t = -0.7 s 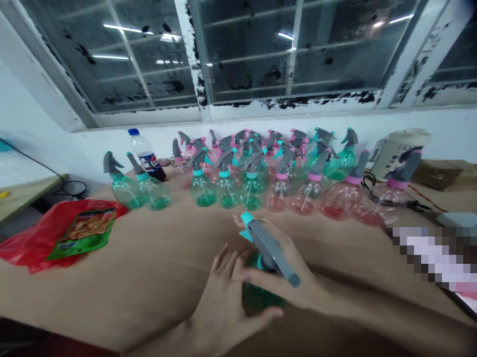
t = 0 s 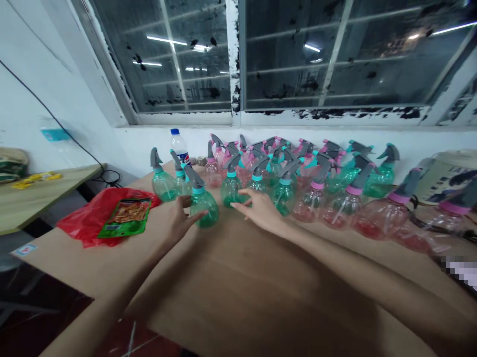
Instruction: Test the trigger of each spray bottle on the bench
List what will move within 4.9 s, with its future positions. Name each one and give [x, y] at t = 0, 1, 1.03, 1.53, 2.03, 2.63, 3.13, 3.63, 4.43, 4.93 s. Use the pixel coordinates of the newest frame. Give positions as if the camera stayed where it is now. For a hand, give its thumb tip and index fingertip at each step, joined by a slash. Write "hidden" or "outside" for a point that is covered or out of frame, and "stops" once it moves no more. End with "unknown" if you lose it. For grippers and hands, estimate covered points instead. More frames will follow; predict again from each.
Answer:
green spray bottle with grey trigger head: [202, 203] [208, 187] [208, 187] [206, 185] [209, 184] stops
green spray bottle with grey trigger head: [233, 186] [231, 187] [231, 187] [226, 211] [288, 255] [351, 271] [358, 262] [360, 266] [361, 267] [357, 250]
left hand: [205, 209]/[194, 198] [209, 192]/[198, 179] [209, 192]/[198, 179] [210, 198]/[196, 183] [291, 289]/[278, 238] [359, 325]/[327, 249] [308, 295]/[299, 237] [310, 288]/[302, 239] [304, 266]/[299, 236] [304, 265]/[299, 236]
right hand: [232, 204]/[237, 193] [221, 180]/[229, 185] [221, 180]/[229, 187] [219, 212]/[223, 199] [314, 267]/[279, 232] [349, 244]/[334, 222] [342, 240]/[333, 230] [344, 248]/[327, 222] [346, 239]/[344, 241] [348, 224]/[338, 211]

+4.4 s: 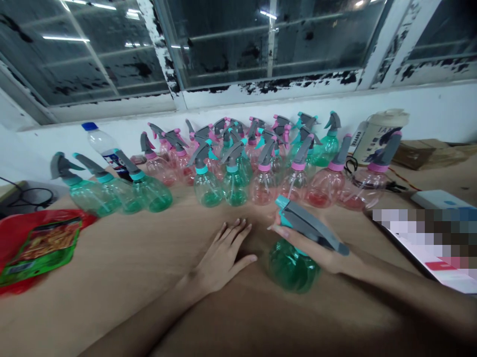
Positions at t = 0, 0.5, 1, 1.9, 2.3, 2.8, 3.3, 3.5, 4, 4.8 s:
green spray bottle with grey trigger head: [294, 254] [294, 234] [297, 233] [296, 250] [297, 253] [297, 256] [294, 259] [297, 266] [280, 263] [169, 213]
left hand: [255, 258]/[252, 227] [255, 257]/[252, 227] [255, 257]/[251, 227] [255, 256]/[252, 228] [255, 256]/[251, 228] [255, 256]/[252, 228] [255, 257]/[251, 229] [256, 257]/[251, 229] [263, 286]/[260, 241] [170, 228]/[158, 204]
right hand: [276, 230]/[276, 233] [282, 212]/[274, 199] [285, 211]/[275, 203] [279, 234]/[270, 201] [282, 231]/[273, 224] [279, 241]/[267, 213] [276, 244]/[259, 218] [277, 249]/[269, 242] [260, 251]/[250, 220] [196, 193]/[206, 175]

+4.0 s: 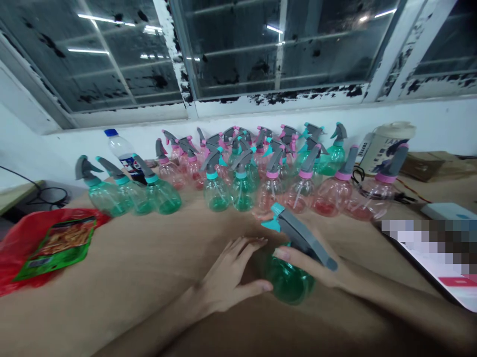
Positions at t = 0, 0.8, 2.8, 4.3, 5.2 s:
green spray bottle with grey trigger head: [291, 266] [181, 214] [189, 191] stops
green spray bottle with grey trigger head: [216, 189] [216, 189] [237, 249] [311, 268] [311, 270]
left hand: [273, 290]/[269, 246] [181, 229]/[170, 206] [212, 253]/[205, 224] [263, 246]/[260, 232] [262, 246]/[260, 229]
right hand: [273, 254]/[263, 223] [208, 196]/[217, 180] [239, 259]/[230, 238] [299, 238]/[294, 238] [299, 245]/[294, 243]

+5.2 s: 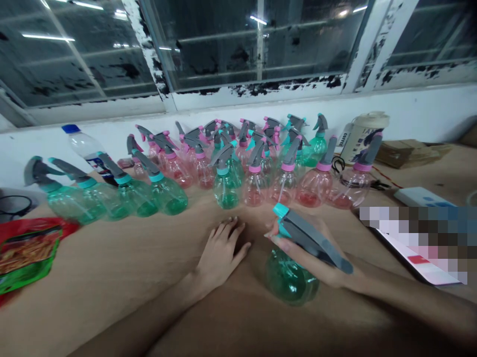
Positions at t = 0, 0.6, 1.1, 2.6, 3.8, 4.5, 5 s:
green spray bottle with grey trigger head: [292, 266] [292, 266] [294, 269] [296, 275] [292, 273] [202, 234] [194, 205]
left hand: [247, 244]/[244, 226] [247, 243]/[245, 226] [247, 244]/[244, 226] [247, 243]/[244, 228] [247, 245]/[247, 232] [208, 258]/[196, 227] [192, 225]/[183, 207]
right hand: [277, 242]/[273, 240] [275, 249]/[270, 230] [277, 250]/[273, 246] [278, 258]/[268, 241] [275, 251]/[267, 239] [166, 220]/[182, 192] [183, 196]/[193, 188]

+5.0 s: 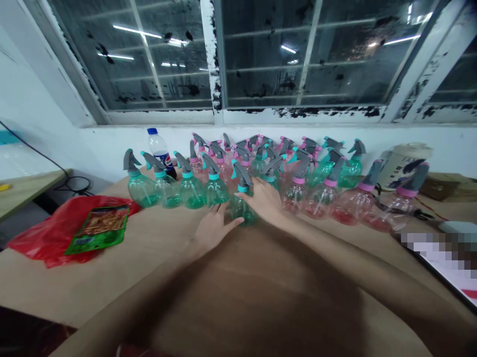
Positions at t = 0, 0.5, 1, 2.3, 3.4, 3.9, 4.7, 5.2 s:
green spray bottle with grey trigger head: [243, 201] [241, 194] [243, 189] stops
green spray bottle with grey trigger head: [271, 184] [271, 184] [271, 184] [296, 232] [329, 240] [331, 244] [335, 244] [334, 242]
left hand: [242, 217]/[232, 202] [226, 223]/[222, 216] [234, 224]/[232, 218] unknown
right hand: [239, 191]/[245, 186] [238, 184]/[243, 177] [251, 212]/[256, 188] [291, 223]/[298, 185] [322, 214]/[321, 218] [323, 220]/[316, 217] [324, 222]/[318, 222] [324, 221]/[332, 225]

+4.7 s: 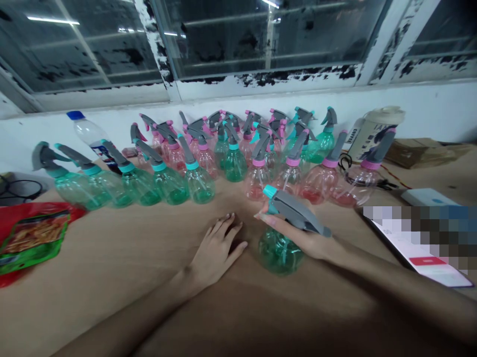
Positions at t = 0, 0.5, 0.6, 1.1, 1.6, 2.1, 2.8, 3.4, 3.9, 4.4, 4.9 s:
green spray bottle with grey trigger head: [280, 241] [279, 239] [278, 238] [279, 242] [280, 246] [278, 245] [280, 248] [277, 245] [281, 253] [275, 256] [270, 260]
right hand: [265, 219]/[262, 218] [264, 219]/[274, 221] [263, 219]/[271, 221] [265, 220]/[260, 214] [264, 228]/[257, 209] [264, 227]/[263, 181] [263, 224]/[266, 224] [264, 225]/[267, 224] [262, 228]/[269, 231] unknown

